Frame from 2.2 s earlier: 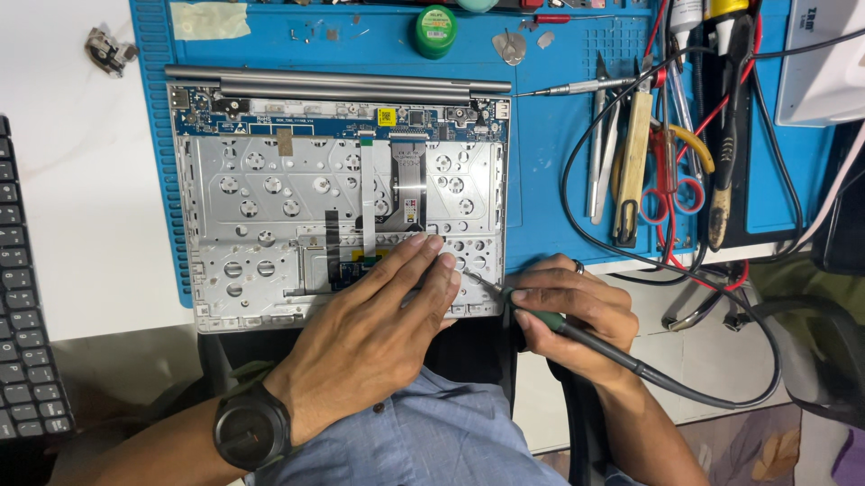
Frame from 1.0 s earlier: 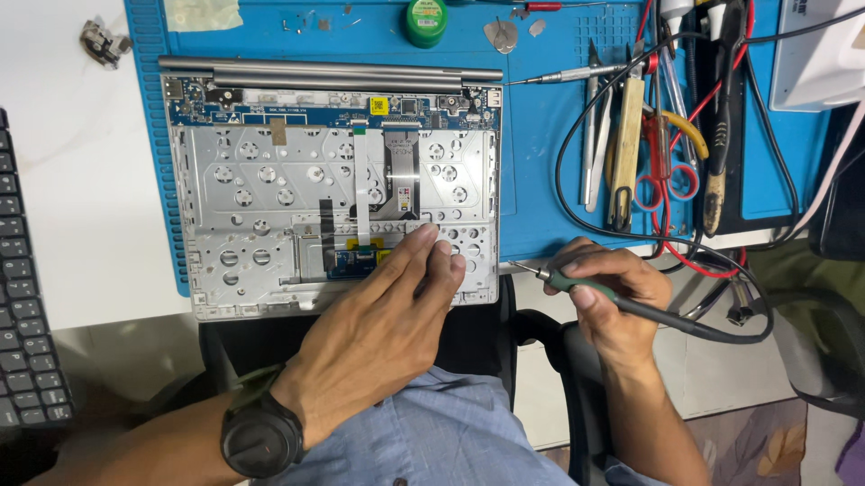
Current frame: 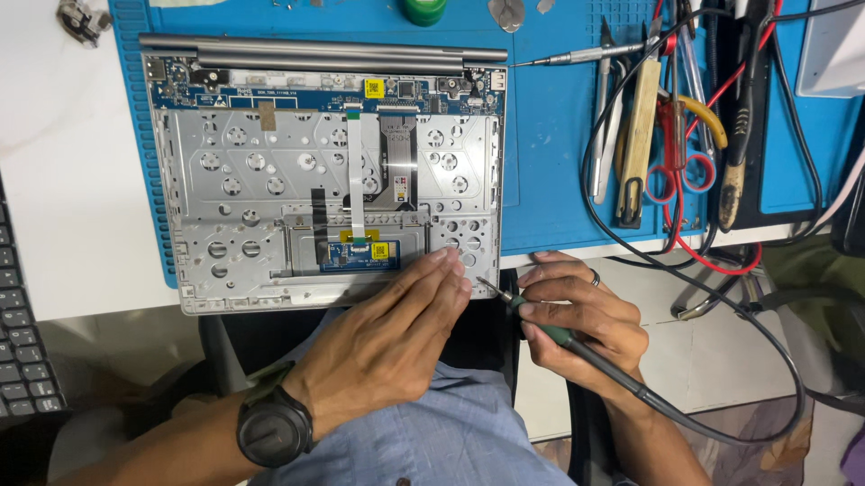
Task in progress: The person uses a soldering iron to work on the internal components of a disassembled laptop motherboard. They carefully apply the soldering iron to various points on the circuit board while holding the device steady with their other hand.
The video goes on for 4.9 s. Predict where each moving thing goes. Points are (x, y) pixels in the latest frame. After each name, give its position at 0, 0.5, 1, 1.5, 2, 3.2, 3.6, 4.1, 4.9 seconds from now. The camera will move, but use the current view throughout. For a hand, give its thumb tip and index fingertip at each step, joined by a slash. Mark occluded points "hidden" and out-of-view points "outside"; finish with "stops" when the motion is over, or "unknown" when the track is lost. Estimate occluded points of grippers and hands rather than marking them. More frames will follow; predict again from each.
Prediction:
right hand: (518, 324)/(526, 314) (518, 319)/(530, 313) (520, 322)/(531, 312) (521, 321)/(532, 312) (526, 321)/(537, 313) (534, 317)/(544, 310) (520, 320)/(531, 314) (523, 319)/(534, 310) (520, 326)/(525, 317)

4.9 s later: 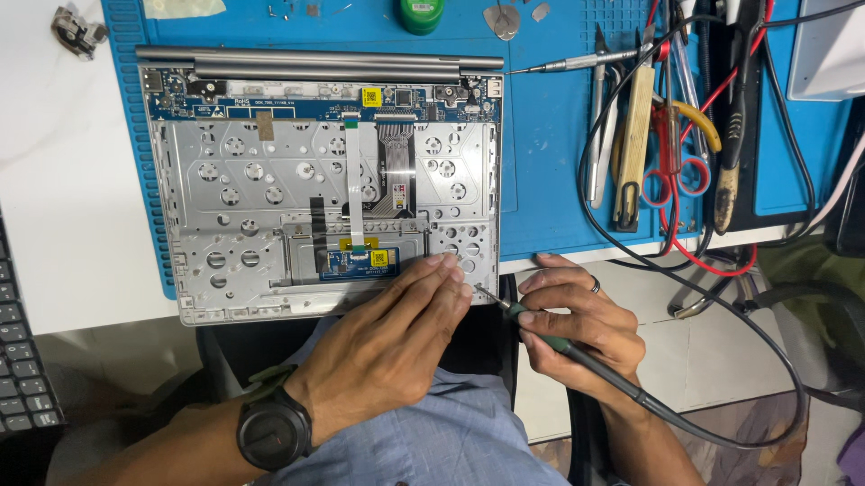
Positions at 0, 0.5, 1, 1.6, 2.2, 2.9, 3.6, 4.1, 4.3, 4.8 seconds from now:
green-handled soldering iron: (572, 351) (575, 349) (579, 347) (574, 349) (574, 352) (574, 349) (575, 348) (583, 345) (604, 331) (589, 353)
right hand: (519, 331)/(524, 322) (520, 328)/(530, 322) (524, 327)/(536, 318) (519, 328)/(528, 316) (520, 328)/(530, 317) (519, 328)/(530, 316) (523, 328)/(532, 317) (535, 325)/(540, 315) (572, 320)/(569, 302) (543, 334)/(546, 322)

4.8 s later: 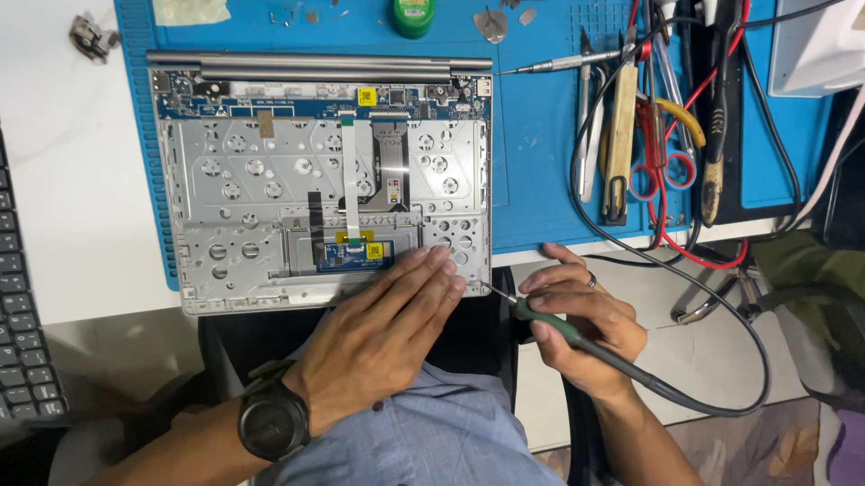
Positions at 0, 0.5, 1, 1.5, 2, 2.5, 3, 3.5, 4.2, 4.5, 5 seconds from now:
green-handled soldering iron: (578, 340) (564, 344) (566, 342) (562, 335) (579, 328) (639, 309) (634, 357) (536, 309) (525, 289) (556, 306) (515, 316)
left hand: (434, 312)/(462, 278) (434, 308)/(461, 279) (432, 309)/(462, 278) (436, 311)/(462, 277) (434, 310)/(459, 280) (448, 304)/(469, 272) (431, 315)/(434, 287) (369, 320)/(409, 316) (347, 281)/(385, 301) (401, 357)/(387, 363) (416, 233)/(392, 163)
right hand: (533, 322)/(537, 311) (508, 320)/(517, 312) (515, 324)/(518, 317) (514, 325)/(520, 314) (536, 321)/(535, 307) (635, 302)/(628, 286) (615, 348)/(614, 307) (508, 279)/(512, 262) (485, 256)/(498, 229) (538, 289)/(573, 239) (475, 294)/(482, 273)

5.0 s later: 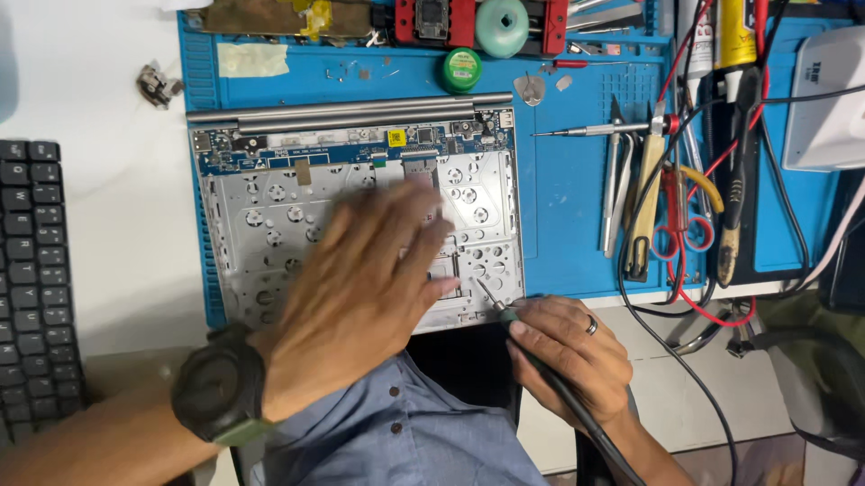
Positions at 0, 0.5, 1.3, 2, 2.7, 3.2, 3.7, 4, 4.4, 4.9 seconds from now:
green-handled soldering iron: (547, 371) (540, 366) (540, 364) (541, 363) (538, 365) (539, 360) (544, 357) (541, 357) (543, 358) (552, 352)
left hand: (456, 284)/(442, 221) (472, 265)/(500, 142) (466, 269)/(499, 132) (465, 270)/(498, 134) (457, 268)/(499, 136) stops

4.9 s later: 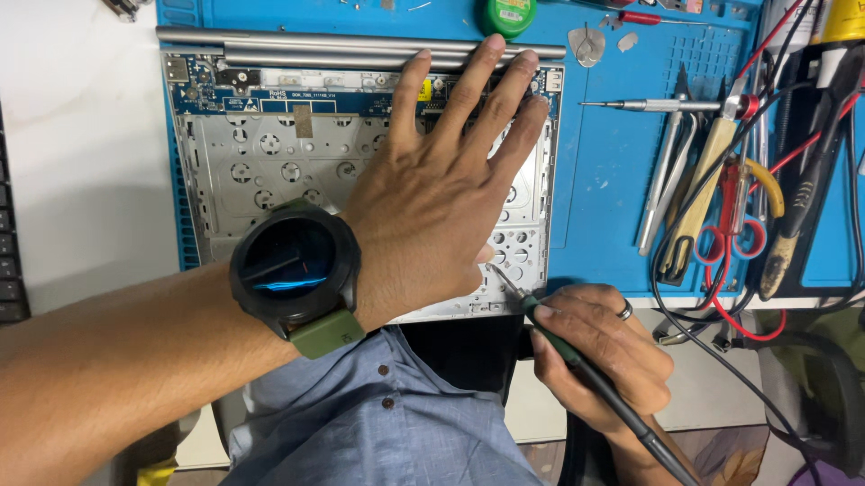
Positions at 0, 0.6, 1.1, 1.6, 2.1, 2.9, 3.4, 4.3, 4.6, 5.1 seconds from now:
green-handled soldering iron: (576, 362) (575, 361) (573, 361) (599, 369) (566, 371) (571, 369) (561, 363) (569, 361) (572, 358) (577, 360)
right hand: (533, 332)/(546, 315) (532, 333)/(547, 314) (528, 332)/(545, 316) (551, 350)/(561, 332) (525, 340)/(527, 324) (530, 322)/(535, 319) (523, 327)/(530, 317) (527, 330)/(535, 316) (528, 325)/(538, 311) (532, 329)/(542, 312)

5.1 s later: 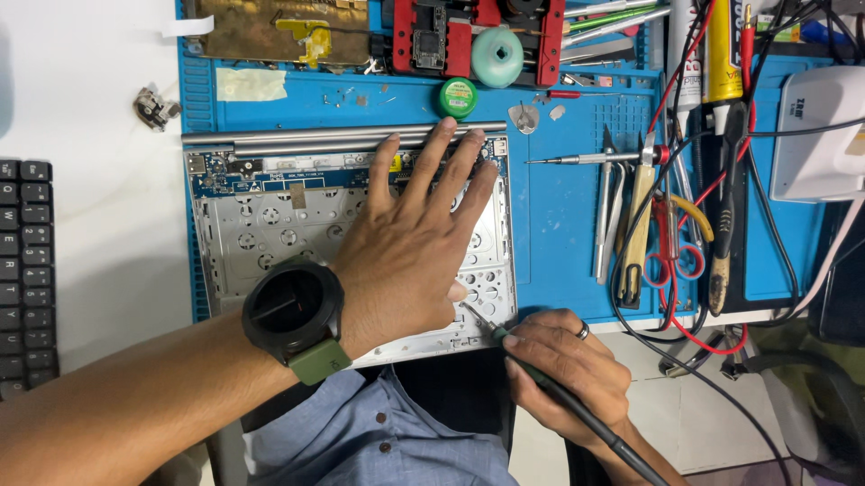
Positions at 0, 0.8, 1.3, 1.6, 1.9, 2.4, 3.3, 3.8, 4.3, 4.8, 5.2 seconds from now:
green-handled soldering iron: (545, 382) (544, 384) (560, 388) (559, 365) (559, 364) (576, 373) (563, 367) (566, 370) (644, 387) (703, 428) (596, 391)
left hand: (459, 300)/(491, 165) (456, 297)/(491, 166) (456, 298)/(490, 168) (453, 292)/(490, 171) (452, 293)/(490, 171) (451, 293)/(490, 170) (452, 294)/(488, 171) (451, 294)/(490, 171) (476, 302)/(492, 165) (464, 298)/(498, 213) (282, 424)/(280, 409)
right hand: (505, 358)/(511, 342) (501, 357)/(507, 337) (513, 363)/(519, 346) (513, 347)/(518, 326) (511, 343)/(516, 326) (523, 363)/(528, 343) (513, 350)/(516, 335) (514, 354)/(517, 339) (618, 381)/(612, 350) (681, 413)/(689, 376) (538, 355)/(576, 320)

